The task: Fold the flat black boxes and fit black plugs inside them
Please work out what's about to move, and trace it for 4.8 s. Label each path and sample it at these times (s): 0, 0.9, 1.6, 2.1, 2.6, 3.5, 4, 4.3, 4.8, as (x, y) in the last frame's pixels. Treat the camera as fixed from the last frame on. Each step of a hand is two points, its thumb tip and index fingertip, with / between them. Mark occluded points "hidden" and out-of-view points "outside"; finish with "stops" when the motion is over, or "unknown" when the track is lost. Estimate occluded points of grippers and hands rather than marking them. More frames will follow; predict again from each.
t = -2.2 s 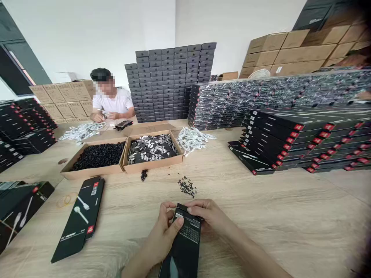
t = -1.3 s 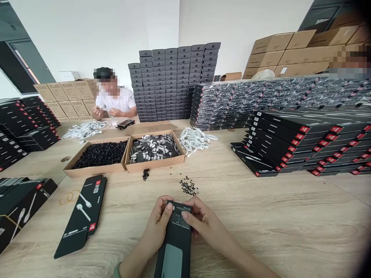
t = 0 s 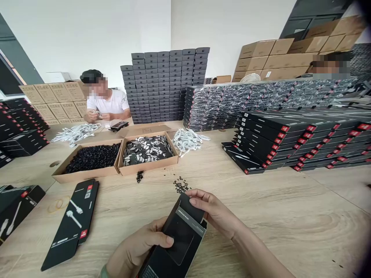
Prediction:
black windowed cable box: (176, 241) (172, 244) (168, 239) (155, 227) (155, 223) (155, 224) (157, 226) stops
small black plug: hidden hidden hidden (138, 176) (144, 178) (163, 185) (162, 186) hidden hidden
left hand: (174, 243)/(184, 223) (173, 218)/(181, 209) (166, 209)/(180, 230) (147, 201)/(170, 212) (148, 196)/(164, 205) (154, 203)/(161, 188) (154, 205)/(161, 188) (156, 205)/(162, 188) (158, 205)/(165, 189)
right hand: (190, 199)/(186, 194) (180, 214)/(179, 212) (181, 188)/(182, 193) (135, 178)/(136, 173) (159, 174)/(159, 172) (163, 183)/(172, 173) (160, 187)/(166, 185) (161, 186)/(163, 188) (164, 186)/(167, 185)

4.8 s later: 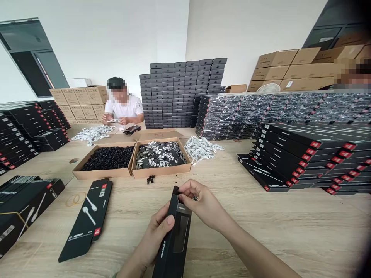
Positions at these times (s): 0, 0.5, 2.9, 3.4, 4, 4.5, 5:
black windowed cable box: (174, 236) (179, 233) (158, 235) (166, 228) (169, 227) (174, 229) (177, 229)
left hand: (174, 213)/(180, 197) (178, 218)/(184, 198) (158, 198)/(178, 214) (161, 201)/(180, 217) (165, 214)/(173, 199) (171, 222)/(177, 200) (172, 225)/(179, 204)
right hand: (179, 195)/(182, 194) (181, 198)/(187, 196) (184, 199)/(181, 210) (181, 199)/(175, 202) (183, 192)/(189, 195) (182, 195)/(191, 197) (185, 201)/(188, 205)

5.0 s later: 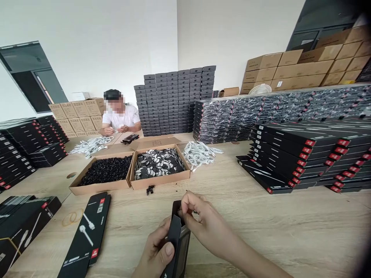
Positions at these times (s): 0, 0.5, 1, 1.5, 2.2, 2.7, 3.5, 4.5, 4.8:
black windowed cable box: (177, 245) (175, 246) (176, 246) (181, 246) (181, 247) (176, 243) (192, 194) (266, 167) (261, 168)
left hand: (171, 241)/(178, 216) (163, 235)/(178, 224) (169, 237)/(179, 214) (177, 261)/(179, 222) (167, 250)/(179, 220) (159, 229)/(179, 219) (136, 204)/(138, 197) (133, 207)/(129, 202) (104, 215)/(82, 215)
right hand: (183, 212)/(187, 217) (177, 216)/(183, 219) (180, 212)/(182, 218) (182, 211)/(189, 213) (176, 216)/(184, 220) (176, 210)/(184, 214) (203, 200)/(196, 198) (268, 181)/(264, 178) (262, 178)/(277, 171)

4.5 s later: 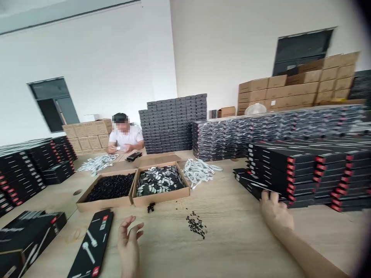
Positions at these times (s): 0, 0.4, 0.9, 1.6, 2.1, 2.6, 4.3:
black windowed cable box: (92, 244) (88, 250) (88, 250) (140, 230) (170, 254) (171, 242) (169, 222)
left hand: (133, 223)/(130, 219) (105, 234)/(84, 233) (93, 241)/(87, 236) (128, 212)/(154, 218) (164, 233)/(189, 243) (173, 243)/(187, 237) unknown
right hand: (263, 198)/(260, 195) (256, 194)/(269, 188) (244, 209)/(248, 191) (188, 211)/(186, 195) (178, 218)/(180, 211) (177, 212)/(186, 225) (172, 208)/(176, 225)

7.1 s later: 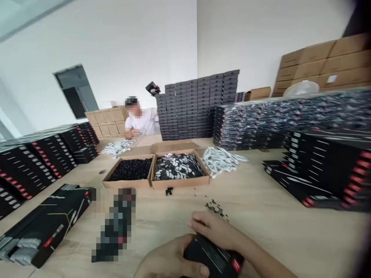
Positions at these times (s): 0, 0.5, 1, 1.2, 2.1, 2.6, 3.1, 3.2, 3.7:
black windowed cable box: (213, 259) (206, 259) outside outside outside outside outside outside outside
right hand: (188, 219)/(201, 233) (214, 245)/(211, 222) (218, 266)/(213, 267) (219, 274)/(214, 273) (211, 247)/(201, 263) (210, 273)/(198, 264) (207, 268)/(200, 262) (206, 268)/(199, 265) outside/(201, 265)

